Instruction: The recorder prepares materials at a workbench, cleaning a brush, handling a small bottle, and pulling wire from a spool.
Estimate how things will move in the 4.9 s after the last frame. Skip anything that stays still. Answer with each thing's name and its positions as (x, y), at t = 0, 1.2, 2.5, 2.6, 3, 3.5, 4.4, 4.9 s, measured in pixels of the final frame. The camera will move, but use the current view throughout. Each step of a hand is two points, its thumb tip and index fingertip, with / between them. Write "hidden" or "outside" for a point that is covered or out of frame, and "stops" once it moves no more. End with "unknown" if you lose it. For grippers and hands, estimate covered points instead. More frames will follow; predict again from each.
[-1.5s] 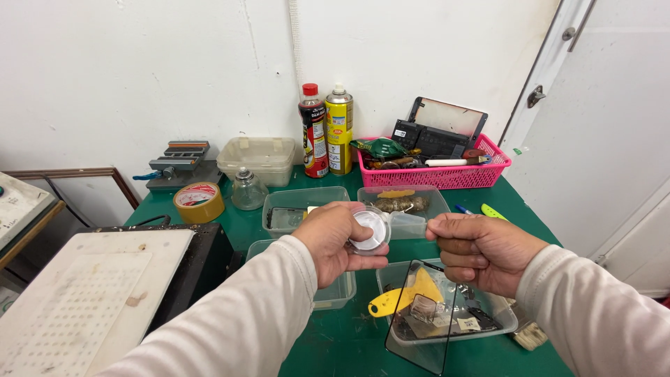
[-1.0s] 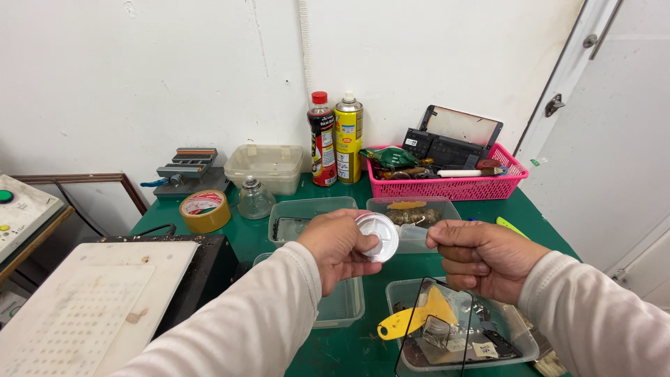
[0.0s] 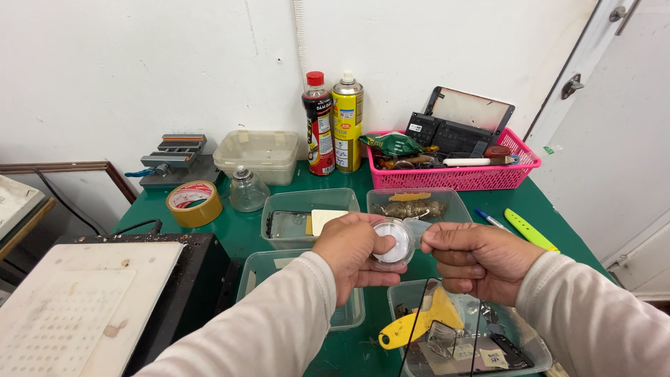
clear wire spool with white label: (390, 242) (395, 243) (341, 202) (342, 209) (334, 204) (318, 209) (306, 176) (380, 190)
left hand: (390, 240)/(386, 222) (399, 242)/(397, 225) (342, 199)/(341, 187) (343, 208)/(349, 191) (336, 198)/(338, 191) (319, 206)/(329, 192) (309, 176)/(303, 149) (380, 190)/(371, 161)
right hand: (433, 231)/(428, 248) (426, 231)/(430, 245) (467, 218)/(468, 238) (467, 216)/(469, 237) (478, 213)/(478, 230) (505, 195)/(503, 210) (537, 283)/(515, 272) (393, 185)/(383, 188)

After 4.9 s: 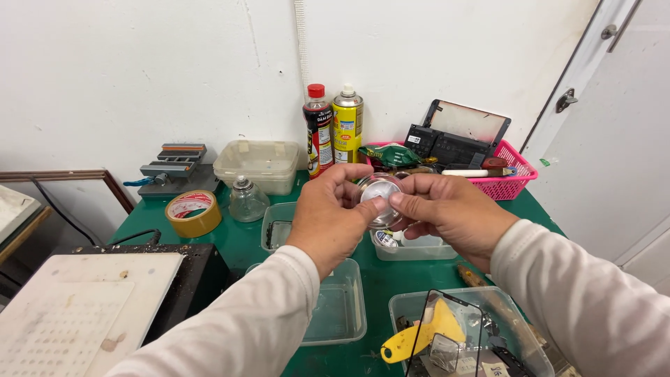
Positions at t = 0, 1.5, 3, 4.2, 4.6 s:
clear wire spool with white label: (381, 203) (435, 203) (360, 204) (361, 230) (343, 222)
left hand: (381, 204)/(372, 174) (225, 198)/(238, 177) (350, 200)/(353, 184) (366, 223)/(358, 209) (344, 213)/(344, 202)
right hand: (395, 199)/(384, 202) (440, 183)/(438, 204) (415, 225)/(410, 236) (405, 231)/(402, 244) (415, 228)/(412, 240)

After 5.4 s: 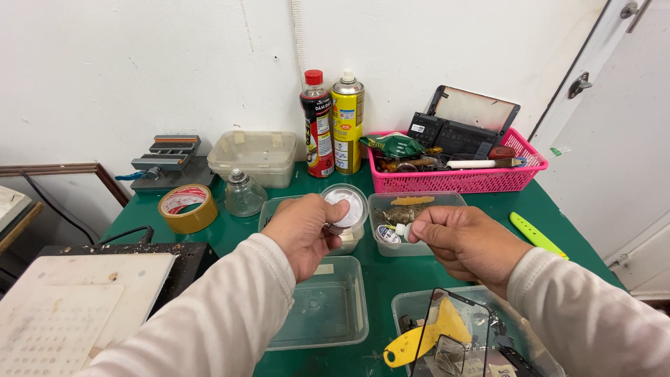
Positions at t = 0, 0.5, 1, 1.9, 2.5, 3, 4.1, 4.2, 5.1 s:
clear wire spool with white label: (342, 208) (345, 224) (344, 225) (340, 217) (334, 216) (327, 213) (322, 216) (322, 215) (326, 211)
left hand: (345, 203)/(342, 202) (347, 221)/(351, 201) (344, 221)/(345, 202) (343, 212)/(330, 195) (332, 212)/(330, 200) (327, 210)/(322, 192) (321, 210)/(321, 194) (320, 210)/(322, 195) (325, 206)/(325, 197)
right hand: (416, 227)/(413, 240) (414, 228)/(414, 244) (410, 226)/(410, 243) (411, 225)/(409, 240) (416, 224)/(415, 239) (419, 226)/(417, 241) (429, 237)/(427, 252) stops

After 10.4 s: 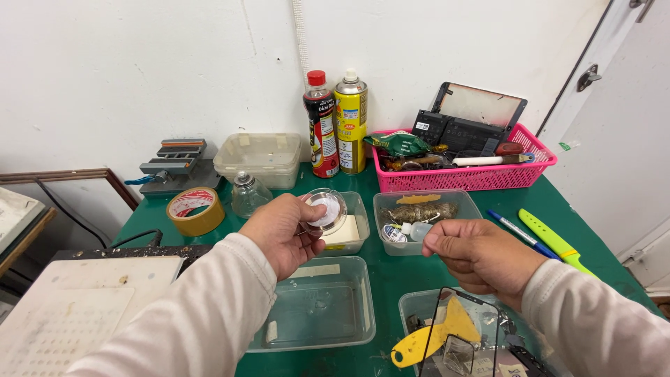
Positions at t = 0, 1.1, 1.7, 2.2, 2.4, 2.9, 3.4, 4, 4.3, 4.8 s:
right hand: (428, 235)/(430, 253) (426, 235)/(429, 254) (426, 236)/(429, 254) (424, 235)/(429, 254) (424, 236)/(428, 255) (428, 237)/(431, 256) (428, 236)/(430, 251) (420, 248)/(420, 264) (422, 249)/(422, 265) (426, 249)/(428, 268)

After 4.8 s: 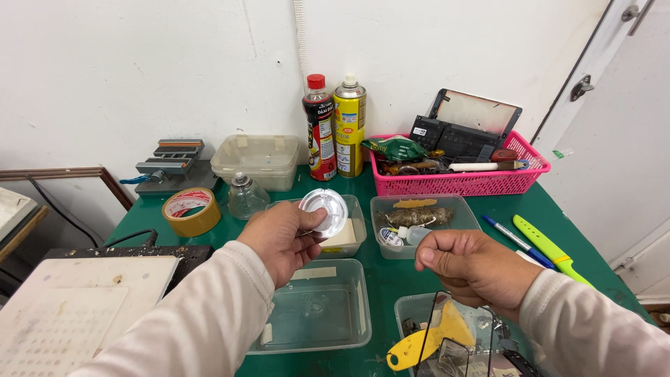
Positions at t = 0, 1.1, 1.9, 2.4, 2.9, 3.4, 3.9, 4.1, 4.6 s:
clear wire spool with white label: (322, 214) (326, 218) (323, 220) (330, 217) (331, 220) (332, 223) (329, 227) (328, 229) (327, 234)
left hand: (323, 210)/(318, 204) (326, 216)/(325, 216) (324, 219)/(319, 218) (334, 216)/(335, 196) (328, 219)/(336, 214) (329, 219)/(337, 216) (327, 225)/(334, 220) (327, 226)/(332, 221) (327, 231)/(329, 228)
right hand: (422, 251)/(424, 270) (415, 260)/(419, 275) (422, 267)/(425, 281) (423, 266)/(426, 282) (416, 265)/(420, 280) (413, 263)/(415, 278) (416, 266)/(419, 281) (416, 269)/(421, 284) (419, 273)/(424, 289)

